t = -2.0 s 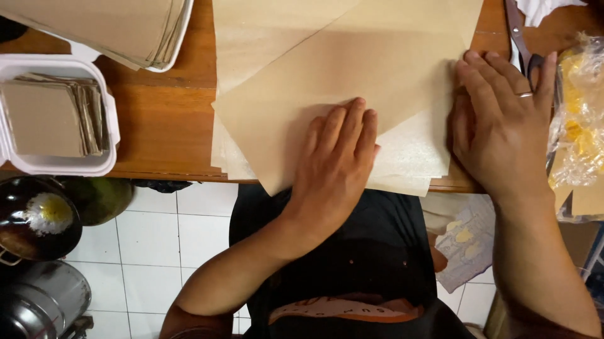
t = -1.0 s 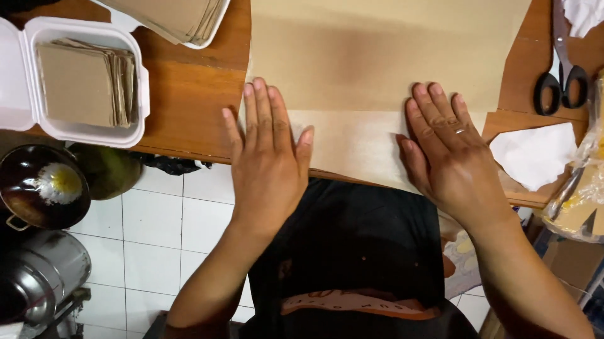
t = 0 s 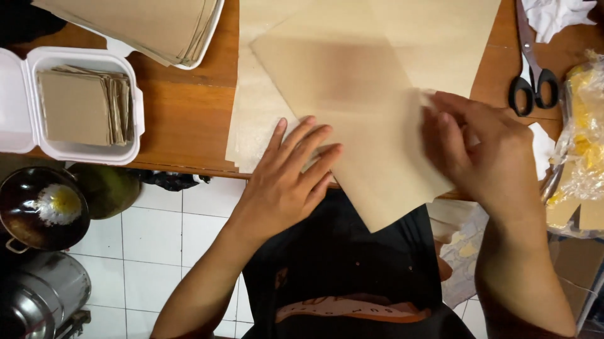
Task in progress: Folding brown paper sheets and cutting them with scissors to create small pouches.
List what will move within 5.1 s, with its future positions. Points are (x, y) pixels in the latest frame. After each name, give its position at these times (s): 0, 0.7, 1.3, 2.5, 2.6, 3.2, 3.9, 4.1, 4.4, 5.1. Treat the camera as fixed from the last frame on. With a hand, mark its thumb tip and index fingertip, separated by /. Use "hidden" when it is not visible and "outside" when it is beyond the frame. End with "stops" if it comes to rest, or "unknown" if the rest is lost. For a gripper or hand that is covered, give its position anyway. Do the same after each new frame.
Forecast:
folded brown paper sheet: (354, 115) (372, 118) (352, 88) (365, 74) (364, 71) (365, 71) (361, 59) (364, 53) (389, 40) (392, 45)
left hand: (331, 174)/(339, 150) (318, 166)/(322, 164) (315, 129)/(304, 122) (308, 72)/(306, 46) (315, 75)/(303, 47) (311, 76)/(295, 57) (302, 67)/(285, 53) (304, 69)/(284, 60) (331, 101)/(309, 98) (321, 110)/(326, 119)
right hand: (443, 114)/(435, 98) (444, 140)/(416, 105) (399, 114)/(417, 62) (348, 134)/(396, 70) (338, 124)/(378, 57) (316, 131)/(322, 79) (311, 125)/(317, 67) (317, 125)/(325, 63) (378, 117)/(387, 79) (427, 106)/(407, 87)

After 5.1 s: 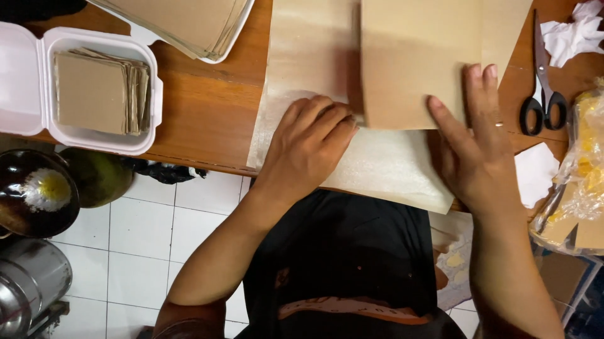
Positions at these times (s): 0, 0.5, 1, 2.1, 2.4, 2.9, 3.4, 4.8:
folded brown paper sheet: (420, 58) (421, 57) (418, 67) (404, 64) (401, 63) (394, 66) (393, 69) (399, 70)
left hand: (344, 116)/(348, 126) (342, 117)/(341, 132) (362, 128)/(345, 134) (348, 124)/(351, 114) (345, 121)/(352, 112) (338, 118)/(348, 106) (348, 121)/(350, 118) (358, 136)/(354, 123)
right hand: (444, 120)/(430, 101) (438, 107)/(436, 85) (453, 96)/(498, 63) (422, 125)/(392, 102) (403, 130)/(384, 100) (380, 148)/(376, 104) (380, 147)/(376, 104) (386, 153)/(421, 99)

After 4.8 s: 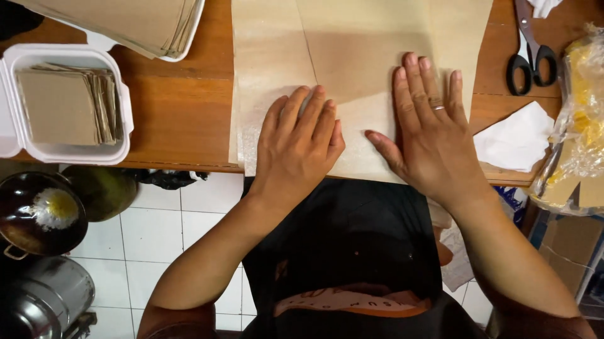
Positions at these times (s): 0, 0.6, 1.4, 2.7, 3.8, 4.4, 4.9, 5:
left hand: (336, 118)/(330, 105) (340, 117)/(330, 104) (340, 116)/(330, 102) (340, 118)/(331, 104) (350, 120)/(333, 111) (370, 103)/(388, 69) (359, 87)/(369, 79) (359, 87)/(369, 81)
right hand: (368, 133)/(396, 71) (441, 82)/(442, 68) (445, 67)/(455, 61) (443, 64)/(436, 56) (417, 98)/(416, 59) (413, 100)/(413, 58) (410, 101)/(407, 58) (412, 101)/(416, 61)

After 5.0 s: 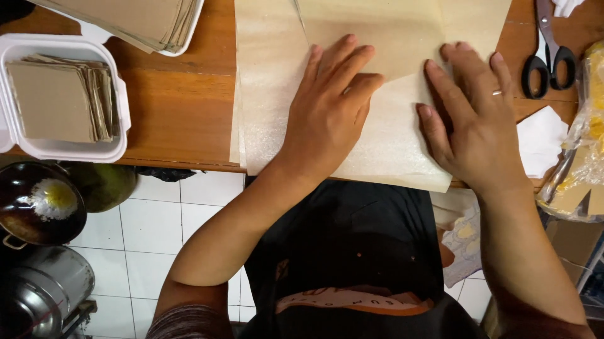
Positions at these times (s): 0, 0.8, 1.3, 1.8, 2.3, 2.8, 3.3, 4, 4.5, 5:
folded brown paper sheet: (373, 33) (370, 36) (369, 26) (369, 26) (367, 27) (365, 28) (362, 27) (362, 30) (364, 26) (368, 7)
left hand: (367, 88)/(378, 82) (368, 113)/(379, 82) (418, 47)/(450, 2) (399, 28)/outside (429, 15)/(410, 1) (440, 27)/outside (424, 27)/outside (439, 28)/(438, 11) outside outside
right hand: (422, 104)/(428, 62) (374, 117)/(407, 69) (380, 111)/(405, 66) (392, 105)/(408, 70) (400, 108)/(409, 67) (461, 22)/outside (447, 19)/(448, 16) (446, 74)/(442, 46) (454, 84)/(451, 39) (548, 86)/(565, 64)

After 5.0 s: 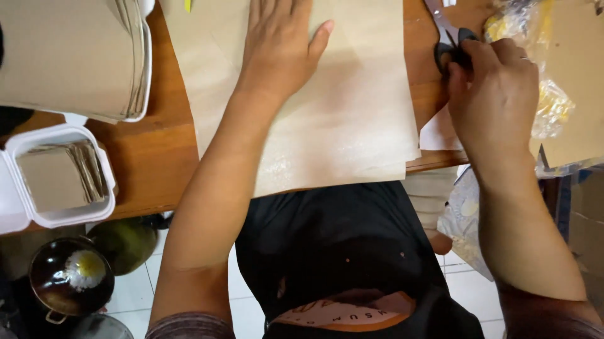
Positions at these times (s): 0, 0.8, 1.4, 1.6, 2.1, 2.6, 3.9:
folded brown paper sheet: (283, 45) (267, 71) (265, 67) (266, 70) (264, 76) (265, 78) (270, 98)
black-handled scissors: (447, 30) (395, 91) (384, 92) (380, 92) (358, 89) (350, 87) (347, 90)
left hand: (329, 24)/outside (315, 86)/(293, 58) (324, 82)/(292, 66) (321, 47)/(278, 1) (316, 60)/(273, 11) (315, 60)/(273, 12) (303, 71)/(262, 33)
right hand: (459, 65)/(464, 44) (417, 130)/(441, 105) (404, 132)/(426, 110) (404, 132)/(424, 111) (369, 128)/(397, 111) (357, 120)/(387, 111) (358, 124)/(380, 113)

